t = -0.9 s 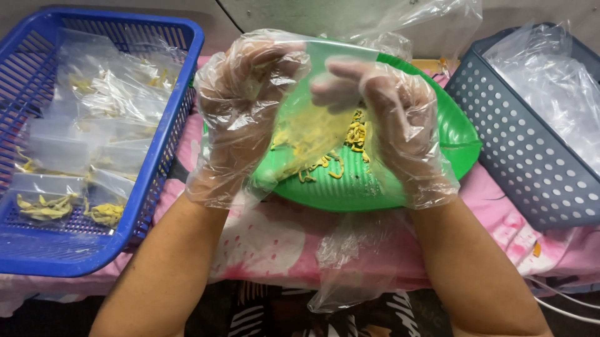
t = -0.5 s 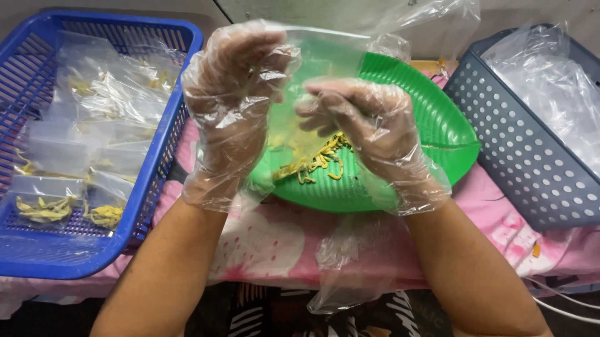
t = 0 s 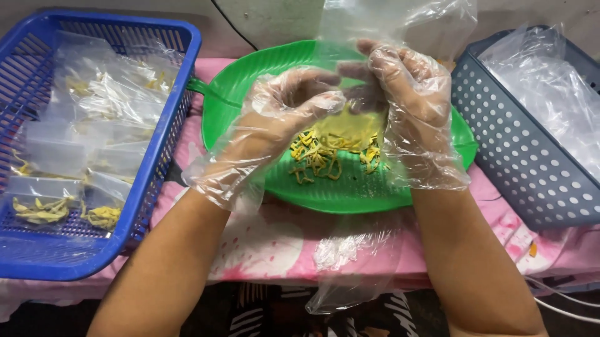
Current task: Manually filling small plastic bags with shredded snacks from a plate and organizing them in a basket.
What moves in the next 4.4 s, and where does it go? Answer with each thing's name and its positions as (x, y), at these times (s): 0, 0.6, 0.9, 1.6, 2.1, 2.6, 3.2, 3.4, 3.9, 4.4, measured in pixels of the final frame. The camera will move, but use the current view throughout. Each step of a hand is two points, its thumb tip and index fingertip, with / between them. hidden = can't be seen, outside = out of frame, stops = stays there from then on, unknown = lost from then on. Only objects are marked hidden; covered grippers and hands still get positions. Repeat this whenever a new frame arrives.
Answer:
small clear plastic bag of yellow shredded snacks: (349, 86) (344, 90) (335, 90) (345, 99) (365, 93) (372, 92) (352, 104) (346, 101) (350, 91) (347, 106)
left hand: (337, 102)/(342, 84) (324, 88)/(343, 89) (320, 84)/(340, 81) (336, 100)/(356, 102) (348, 120)/(365, 119) (348, 110)/(363, 103) (341, 101)/(348, 95) (332, 92)/(341, 83) (328, 86)/(347, 93) (328, 92)/(341, 87)
right hand: (375, 57)/(358, 45) (385, 49)/(362, 38) (357, 66)/(358, 33) (364, 64)/(355, 64) (393, 52)/(373, 49) (398, 47)/(383, 51) (372, 73)/(373, 81) (371, 73)/(376, 82) (383, 59)/(370, 73) (372, 81)/(375, 85)

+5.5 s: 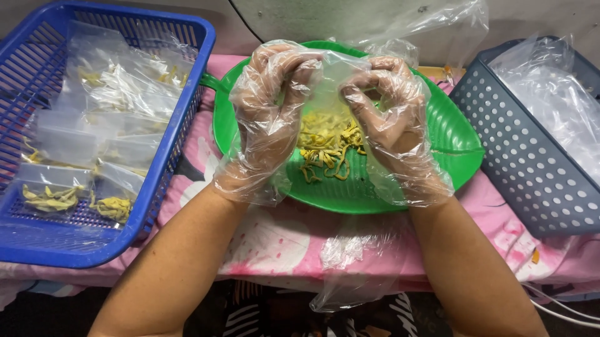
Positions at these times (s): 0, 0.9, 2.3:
left hand: (310, 67)/(317, 60) (310, 68)/(310, 54) (315, 74)/(327, 77)
right hand: (347, 88)/(350, 91) (370, 74)/(353, 67) (380, 70)/(394, 46)

